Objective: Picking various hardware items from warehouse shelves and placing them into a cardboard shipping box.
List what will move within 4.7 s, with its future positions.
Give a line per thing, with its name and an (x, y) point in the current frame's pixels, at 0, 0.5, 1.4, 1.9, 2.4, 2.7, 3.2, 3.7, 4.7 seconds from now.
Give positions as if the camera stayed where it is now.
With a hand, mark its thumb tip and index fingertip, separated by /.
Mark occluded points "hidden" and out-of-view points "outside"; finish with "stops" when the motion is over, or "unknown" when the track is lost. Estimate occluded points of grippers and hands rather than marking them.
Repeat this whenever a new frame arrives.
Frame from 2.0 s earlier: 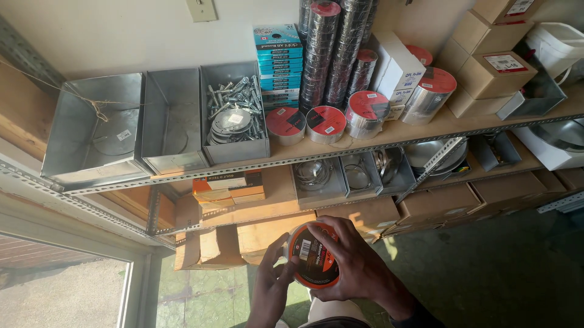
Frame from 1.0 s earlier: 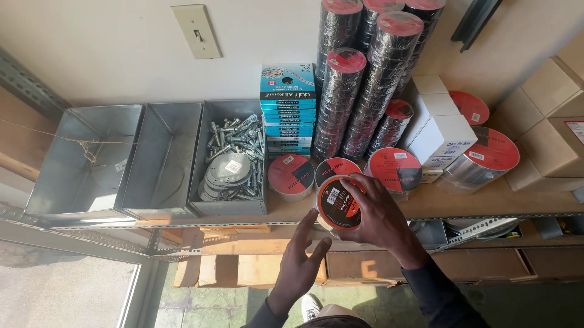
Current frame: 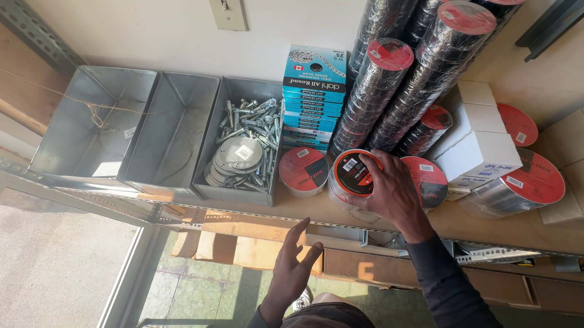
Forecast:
left hand: (318, 243)/(309, 220) (287, 254)/(278, 224) outside/(187, 326) outside outside outside outside outside outside
right hand: (344, 199)/(362, 155) (335, 247)/(352, 180) outside/(240, 314) outside outside outside outside outside outside

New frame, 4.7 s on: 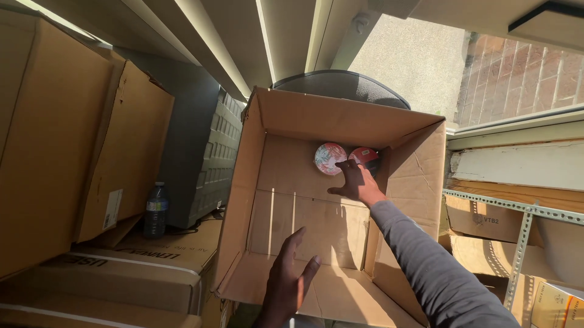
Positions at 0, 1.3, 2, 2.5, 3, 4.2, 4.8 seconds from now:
foil tape roll with red and black label: (330, 159) (338, 179) (438, 322) outside outside outside outside
left hand: (317, 259)/(304, 229) (308, 257)/(295, 225) (419, 313)/(405, 259) outside outside outside outside
right hand: (329, 192)/(337, 164) (329, 205)/(341, 159) outside/(468, 305) outside outside outside outside

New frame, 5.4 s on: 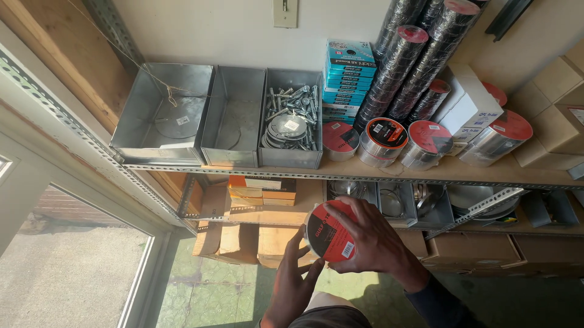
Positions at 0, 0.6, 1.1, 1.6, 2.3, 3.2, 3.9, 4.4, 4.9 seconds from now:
foil tape roll with red and black label: (332, 231) (347, 145) (340, 132) (344, 131) (344, 133) (344, 133) (344, 133) (344, 133) hidden
left hand: (323, 258)/(304, 228) (330, 227)/(329, 214) (321, 213)/(317, 204) (319, 210)/(315, 201) (288, 240)/(277, 223) outside/(227, 307) outside outside outside
right hand: (330, 266)/(326, 204) (345, 166)/(346, 117) (337, 148)/(340, 111) (342, 148)/(346, 113) (324, 229)/(305, 182) outside/(253, 274) outside/(232, 325) outside outside

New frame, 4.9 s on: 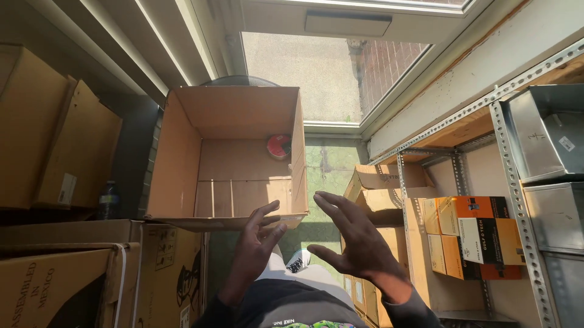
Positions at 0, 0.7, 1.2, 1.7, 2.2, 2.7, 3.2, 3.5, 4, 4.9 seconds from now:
foil tape roll with red label: (279, 147) (279, 147) (279, 147) (275, 142) (263, 135) (241, 117) (261, 135) (286, 156) (335, 179) (445, 300)
left hand: (284, 224)/(281, 204) (233, 153)/(229, 147) (221, 147)/(224, 145) (215, 167)/(218, 167) (218, 155)/(221, 155) (223, 134)/(219, 131) (253, 138)/(255, 127) (274, 155)/(277, 140) (324, 175)/(326, 159) (428, 291)/(425, 255)
right hand: (308, 248)/(316, 199) (251, 170)/(251, 145) (257, 155)/(271, 145) (267, 154)/(280, 134) (254, 149)/(266, 126) (236, 136)/(240, 100) (254, 156)/(257, 108) (279, 183)/(286, 131) (316, 205)/(342, 155) (418, 316)/(480, 282)

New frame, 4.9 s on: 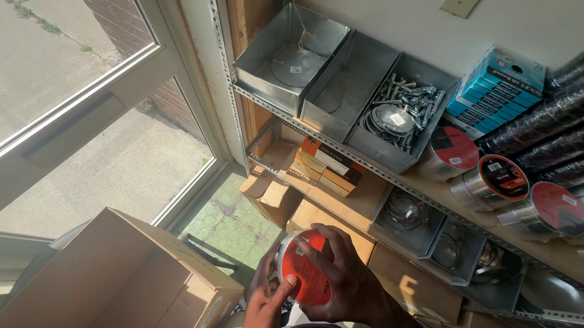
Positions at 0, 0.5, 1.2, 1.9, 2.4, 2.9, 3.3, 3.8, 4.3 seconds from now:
foil tape roll with red label: (306, 267) (311, 285) (334, 319) outside outside (537, 298) outside (575, 196) (571, 199)
left hand: (293, 275)/(281, 242) (295, 287)/(288, 250) (313, 306)/(319, 271) outside/(416, 290) (466, 322)/(445, 283) (465, 305)/(454, 273) (392, 283)/(392, 269) (337, 261)/(341, 248) (339, 257)/(344, 246)
right hand: (303, 301)/(297, 240) (289, 312)/(310, 259) outside/(343, 296) outside/(469, 324) outside/(525, 310) (500, 324)/(542, 271) (554, 230)/outside (545, 208)/outside (539, 207)/(576, 186)

